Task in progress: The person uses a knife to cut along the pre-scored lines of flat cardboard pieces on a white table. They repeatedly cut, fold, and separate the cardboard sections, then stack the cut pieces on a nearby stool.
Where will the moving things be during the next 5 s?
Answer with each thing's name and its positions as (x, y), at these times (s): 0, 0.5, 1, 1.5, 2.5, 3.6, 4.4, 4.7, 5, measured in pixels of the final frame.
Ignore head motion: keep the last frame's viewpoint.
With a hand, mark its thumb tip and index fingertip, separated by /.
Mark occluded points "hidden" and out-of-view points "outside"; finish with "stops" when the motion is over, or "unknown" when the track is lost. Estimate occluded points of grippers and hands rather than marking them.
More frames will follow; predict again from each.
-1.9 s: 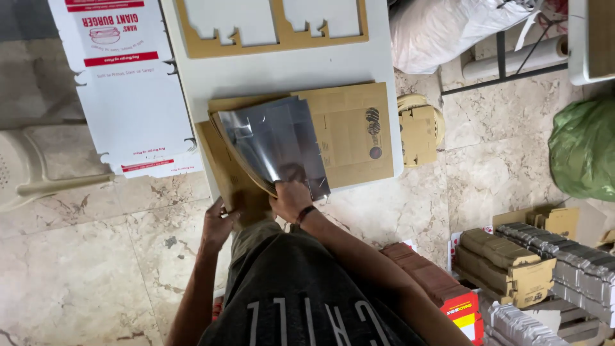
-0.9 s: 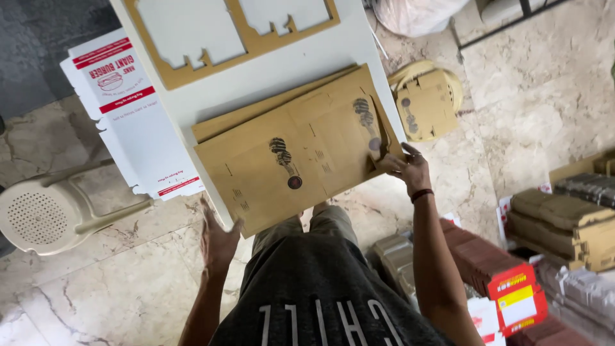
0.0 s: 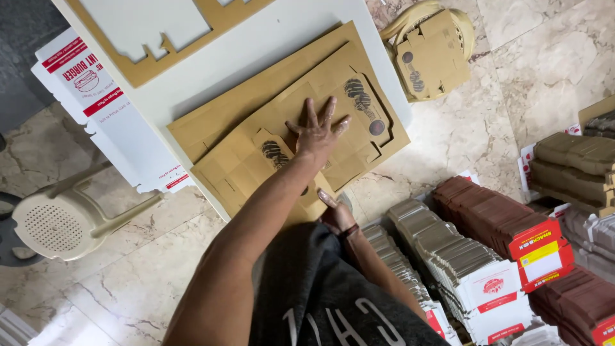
left hand: (319, 140)/(348, 119) (318, 133)/(347, 113) (339, 152)/(362, 124) (365, 152)/(355, 107) (354, 157)/(349, 112) (359, 150)/(361, 104) (344, 146)/(358, 113) (335, 156)/(353, 120) (344, 157)/(348, 120)
right hand: (317, 190)/(317, 192) (309, 190)/(315, 205) (356, 150)/(357, 169) (358, 157)/(360, 169) (356, 164)/(358, 175) (365, 148)/(365, 167) (372, 148)/(372, 167) (367, 148)/(367, 159) (367, 148)/(369, 170)

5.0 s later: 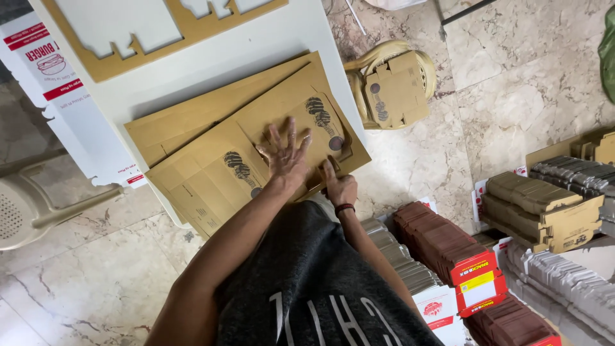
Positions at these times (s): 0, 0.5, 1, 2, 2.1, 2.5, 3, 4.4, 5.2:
bunch of brown printed die-cut cardboard sheets: (263, 157) (257, 159) (258, 158) (244, 172) (243, 170) (245, 170) (242, 167) (255, 143) (243, 145)
left hand: (301, 168)/(308, 133) (298, 161)/(309, 132) (299, 158)/(308, 130) (225, 131)/(219, 115) (224, 130)/(218, 115) (294, 206)/(300, 195) (297, 199)/(293, 202) (182, 142)/(173, 121) (216, 219)/(219, 177)
right hand: (320, 163)/(323, 185) (314, 164)/(316, 149) (316, 163)/(319, 168) (287, 193)/(290, 199) (286, 193)/(291, 197) (321, 178)/(319, 191) (330, 177)/(316, 178) (221, 225)/(229, 225) (221, 225)/(230, 229)

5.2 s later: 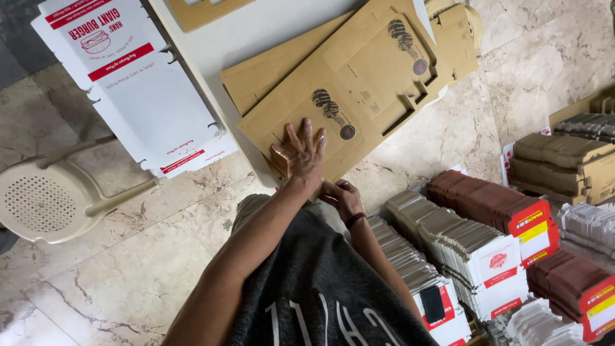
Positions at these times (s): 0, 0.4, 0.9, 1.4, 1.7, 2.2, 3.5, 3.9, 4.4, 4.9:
bunch of brown printed die-cut cardboard sheets: (346, 96) (344, 101) (347, 100) (350, 91) (348, 90) (349, 89) (343, 89) (341, 88) (342, 96) (330, 104)
left hand: (316, 177)/(321, 132) (307, 168)/(320, 133) (325, 149)/(338, 138) (304, 160)/(339, 135) (306, 159)/(337, 135) (326, 168)/(334, 132) (329, 173)/(338, 130) (319, 173)/(343, 129) (312, 153)/(327, 129) (336, 149)/(320, 104)
right hand: (323, 181)/(331, 185) (322, 179)/(329, 183) (310, 196)/(302, 190) (321, 189)/(315, 191) (323, 184)/(312, 191) (325, 187)/(322, 200) (334, 169)/(336, 182) (329, 169)/(335, 187) (355, 141)/(355, 153) (344, 146)/(339, 146)

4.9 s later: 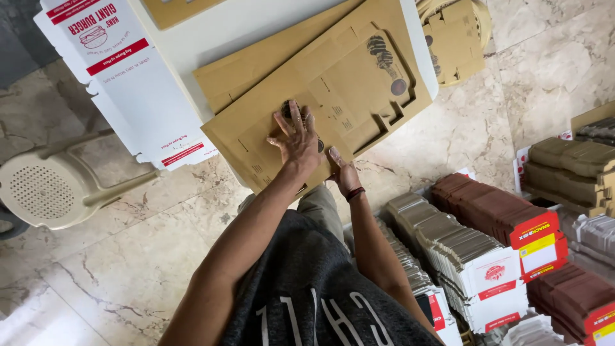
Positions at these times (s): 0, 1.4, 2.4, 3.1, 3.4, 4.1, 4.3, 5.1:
bunch of brown printed die-cut cardboard sheets: (320, 111) (316, 105) (322, 106) (323, 99) (324, 97) (321, 99) (328, 104) (340, 93)
left hand: (322, 158)/(306, 111) (315, 150)/(302, 102) (310, 155)/(306, 115) (314, 159)/(315, 117) (320, 161)/(315, 117) (327, 163)/(305, 120) (324, 160)/(310, 116) (319, 153)/(321, 107)
right hand: (334, 154)/(330, 152) (318, 154)/(323, 144) (334, 157)/(336, 164) (330, 158)/(339, 158) (321, 171)/(325, 169) (325, 167)/(340, 182) (325, 174)/(336, 186) (320, 165)/(334, 182)

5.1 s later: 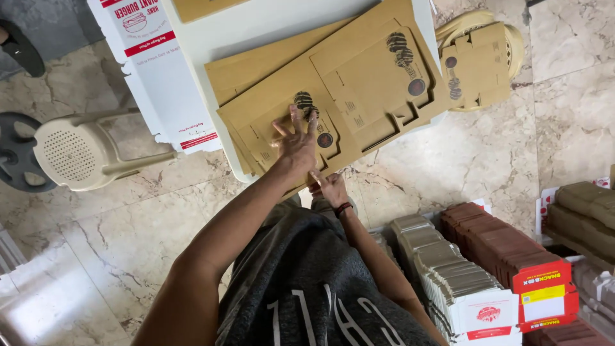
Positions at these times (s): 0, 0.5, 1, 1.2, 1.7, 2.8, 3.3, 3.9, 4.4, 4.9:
bunch of brown printed die-cut cardboard sheets: (333, 103) (331, 107) (336, 101) (334, 99) (321, 104) (323, 106) (322, 103) (325, 106) (330, 105) (325, 101)
left hand: (304, 161)/(313, 115) (303, 165)/(311, 118) (288, 170)/(311, 132) (289, 170)/(313, 130) (307, 173)/(316, 125) (291, 154)/(322, 146) (280, 150)/(318, 144) (295, 150)/(316, 134) (289, 144)/(315, 134) (289, 146)/(312, 120)
right hand: (305, 172)/(318, 192) (310, 177)/(312, 194) (310, 169)/(317, 188) (312, 165)/(315, 188) (288, 166)/(298, 172) (302, 161)/(307, 184) (302, 170)/(305, 169) (307, 162)/(310, 157) (311, 159)/(321, 168) (303, 154)/(311, 144)

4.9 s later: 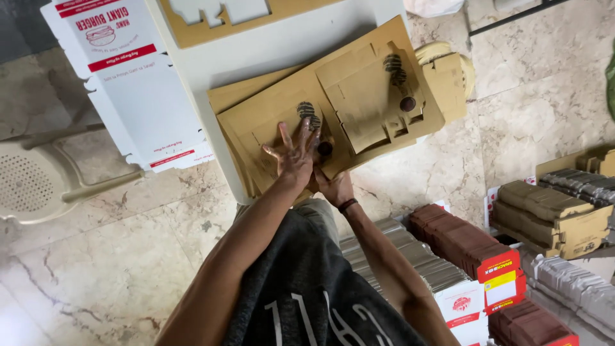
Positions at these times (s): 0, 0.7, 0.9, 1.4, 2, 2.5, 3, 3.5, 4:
bunch of brown printed die-cut cardboard sheets: (332, 114) (332, 114) (334, 117) (332, 110) (336, 113) (331, 122) (319, 119) (318, 117) (322, 139)
left hand: (296, 157)/(318, 132) (297, 164)/(313, 126) (300, 166)/(312, 128) (298, 164)/(313, 125) (308, 161)/(311, 127) (340, 79)/(334, 42) (375, 50)/(368, 9) (383, 58)/(388, 5) (390, 75)/(392, 29)
right hand: (313, 164)/(319, 155) (326, 156)/(322, 167) (327, 156)/(327, 164) (325, 157)/(322, 167) (333, 156)/(327, 155) (340, 181)/(337, 176) (325, 163)/(316, 164) (301, 165)/(303, 165) (312, 189)/(311, 182)

